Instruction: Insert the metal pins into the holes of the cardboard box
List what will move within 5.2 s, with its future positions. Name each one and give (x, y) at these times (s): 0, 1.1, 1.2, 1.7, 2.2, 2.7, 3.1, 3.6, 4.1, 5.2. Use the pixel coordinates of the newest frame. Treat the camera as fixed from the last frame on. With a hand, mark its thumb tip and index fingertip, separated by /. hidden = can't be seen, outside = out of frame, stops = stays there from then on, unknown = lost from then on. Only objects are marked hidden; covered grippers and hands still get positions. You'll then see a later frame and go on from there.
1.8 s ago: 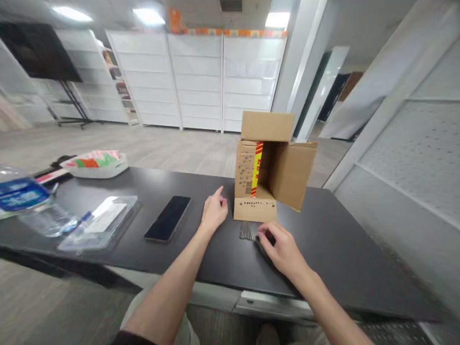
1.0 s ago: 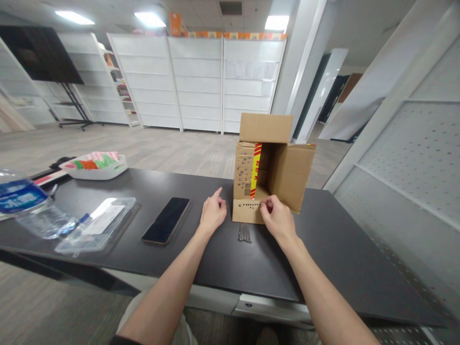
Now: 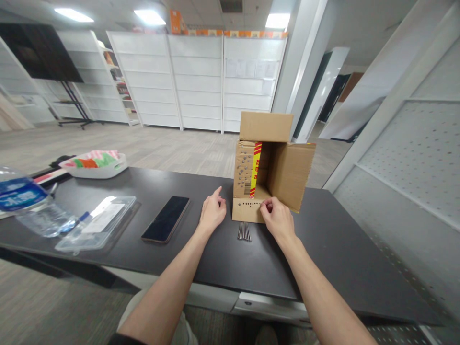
thin metal pin: (260, 204) (260, 203) (260, 203) (264, 207) (262, 216) (253, 233) (252, 234) (251, 234) (251, 234) hidden
right hand: (265, 205)/(264, 207) (264, 205)/(264, 206) (265, 204)/(264, 205) (267, 200)/(265, 201) (263, 211)/(265, 214) (257, 240)/(260, 247) (257, 242)/(254, 246) (258, 241)/(254, 244) (257, 241)/(255, 244) (240, 239)/(238, 229)

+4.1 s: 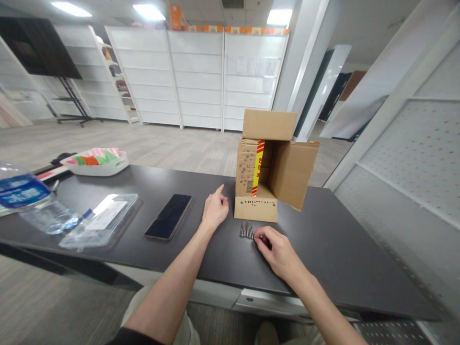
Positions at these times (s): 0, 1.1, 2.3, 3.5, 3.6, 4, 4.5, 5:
thin metal pin: hidden hidden hidden hidden hidden hidden (242, 223) (246, 198)
right hand: (259, 238)/(256, 242) (241, 237)/(239, 227) (240, 236)/(238, 228) (240, 237)/(238, 228) (240, 237)/(237, 228) (239, 234)/(237, 230) (244, 222)/(240, 224) (253, 198)/(247, 198)

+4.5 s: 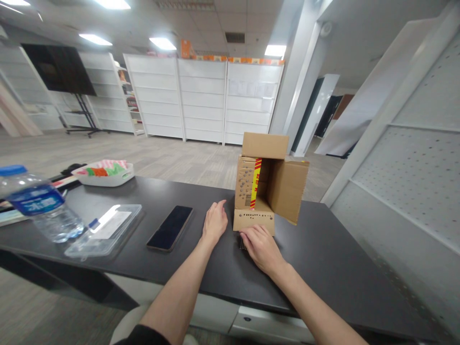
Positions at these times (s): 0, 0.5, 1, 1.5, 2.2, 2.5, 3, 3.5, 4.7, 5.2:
thin metal pin: (241, 236) (245, 211) (246, 211) (244, 212) stops
right hand: (243, 235)/(239, 237) (251, 211)/(246, 211) (251, 211)/(246, 210) (247, 213)/(243, 213) (246, 216)/(241, 216) (246, 216)/(241, 216) (246, 216)/(241, 216) (247, 217)/(242, 216) (240, 249)/(239, 240) (242, 250)/(239, 241)

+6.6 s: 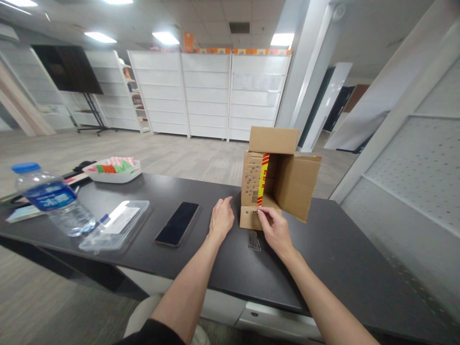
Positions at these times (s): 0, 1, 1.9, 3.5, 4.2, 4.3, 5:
left hand: (227, 206)/(231, 197) (227, 206)/(232, 197) (224, 191)/(219, 186) (216, 190)/(211, 183) (226, 209)/(231, 201) stops
right hand: (260, 213)/(257, 211) (256, 213)/(253, 214) (230, 263)/(227, 272) (215, 320)/(213, 324) (254, 246)/(248, 235) (253, 246)/(248, 235) (250, 245)/(246, 239)

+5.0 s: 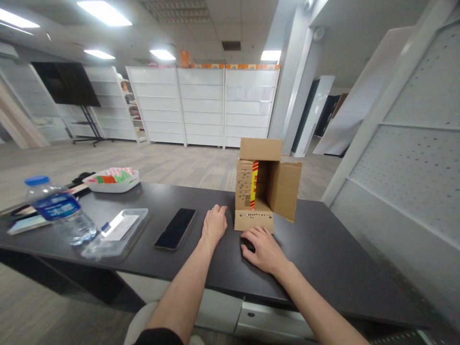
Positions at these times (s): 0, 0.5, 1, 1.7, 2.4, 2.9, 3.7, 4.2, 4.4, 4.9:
thin metal pin: hidden hidden hidden (242, 240) (250, 223) (252, 214) stops
right hand: (245, 246)/(241, 241) (244, 247)/(241, 242) (244, 247)/(241, 241) (244, 245)/(241, 241) (252, 225)/(247, 224) (256, 214)/(250, 214) (251, 216)/(247, 216) (252, 217)/(249, 218) (250, 226)/(246, 225) (245, 247)/(244, 239)

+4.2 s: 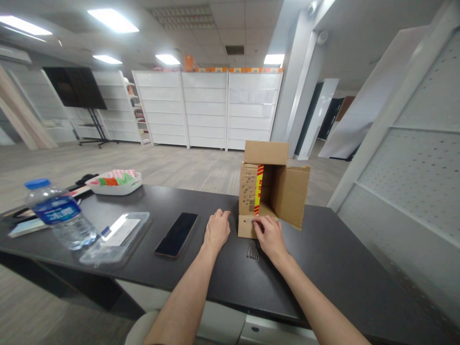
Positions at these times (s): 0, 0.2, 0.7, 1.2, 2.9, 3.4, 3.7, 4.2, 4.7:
right hand: (257, 223)/(253, 223) (254, 232)/(251, 232) (249, 255)/(249, 247) (249, 257)/(248, 249) unknown

